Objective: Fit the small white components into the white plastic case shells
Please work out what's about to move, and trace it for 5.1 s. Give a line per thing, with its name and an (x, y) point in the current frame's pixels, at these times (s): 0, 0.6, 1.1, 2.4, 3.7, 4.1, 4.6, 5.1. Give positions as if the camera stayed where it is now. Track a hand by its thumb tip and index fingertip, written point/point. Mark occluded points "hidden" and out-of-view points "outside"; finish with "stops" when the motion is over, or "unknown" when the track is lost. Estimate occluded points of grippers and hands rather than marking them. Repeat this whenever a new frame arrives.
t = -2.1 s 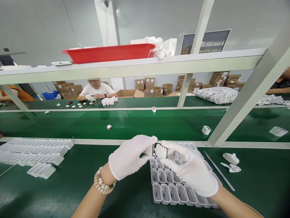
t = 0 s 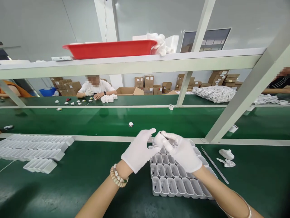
white plastic case shell: (159, 140) (153, 147) (161, 138) (250, 133) stops
white plastic case shell: hidden hidden hidden (140, 133) (152, 151) (151, 151) (151, 151) (150, 149)
small white component: (131, 124) (131, 124) (131, 124) (154, 124) (168, 148) (166, 149) (164, 148) (165, 147)
left hand: (157, 149)/(156, 132) (153, 148)/(153, 136) (145, 150)/(147, 144) (142, 140)/(141, 125) (146, 153)/(163, 140) (145, 151)/(162, 138) (147, 154)/(161, 140) (151, 151)/(157, 135)
right hand: (162, 140)/(159, 135) (163, 145)/(161, 141) (170, 136)/(168, 132) (153, 124)/(154, 123) (162, 159)/(157, 143) (160, 160)/(156, 139) (158, 160)/(157, 139) (160, 160)/(162, 133)

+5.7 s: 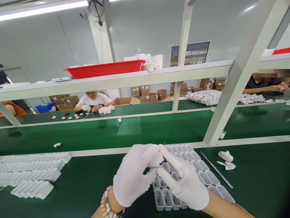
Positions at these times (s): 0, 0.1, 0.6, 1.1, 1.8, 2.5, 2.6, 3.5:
white plastic case shell: (155, 160) (155, 161) (154, 162) (157, 168) (157, 177) (160, 181) (159, 179) (157, 157)
left hand: (150, 163)/(161, 150) (150, 163)/(161, 150) (152, 164)/(162, 150) (157, 184)/(158, 146) (156, 185)/(161, 147) (160, 190)/(165, 155) (160, 190)/(164, 154) (159, 165)/(158, 142)
right hand: (161, 168)/(160, 145) (160, 169)/(158, 145) (158, 170)/(153, 148) (163, 161)/(155, 162) (162, 169)/(155, 172) (161, 171)/(157, 176) (161, 172)/(159, 176) (155, 160)/(151, 144)

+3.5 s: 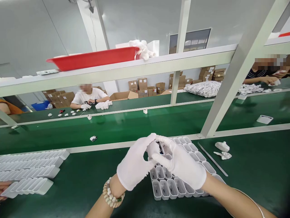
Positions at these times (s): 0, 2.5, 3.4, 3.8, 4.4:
white plastic case shell: (154, 150) (179, 129) stops
white plastic case shell: hidden (114, 144) (133, 160) (135, 159) (140, 154)
small white component: (93, 139) (110, 135) (134, 159) (140, 157) (144, 150)
left hand: (156, 158)/(154, 135) (113, 151)/(114, 147) (131, 157)/(144, 145) (129, 157)/(144, 147) (137, 158)/(147, 141)
right hand: (152, 154)/(148, 138) (122, 139)/(126, 132) (149, 166)/(143, 147) (150, 165)/(142, 151) (142, 167)/(141, 155)

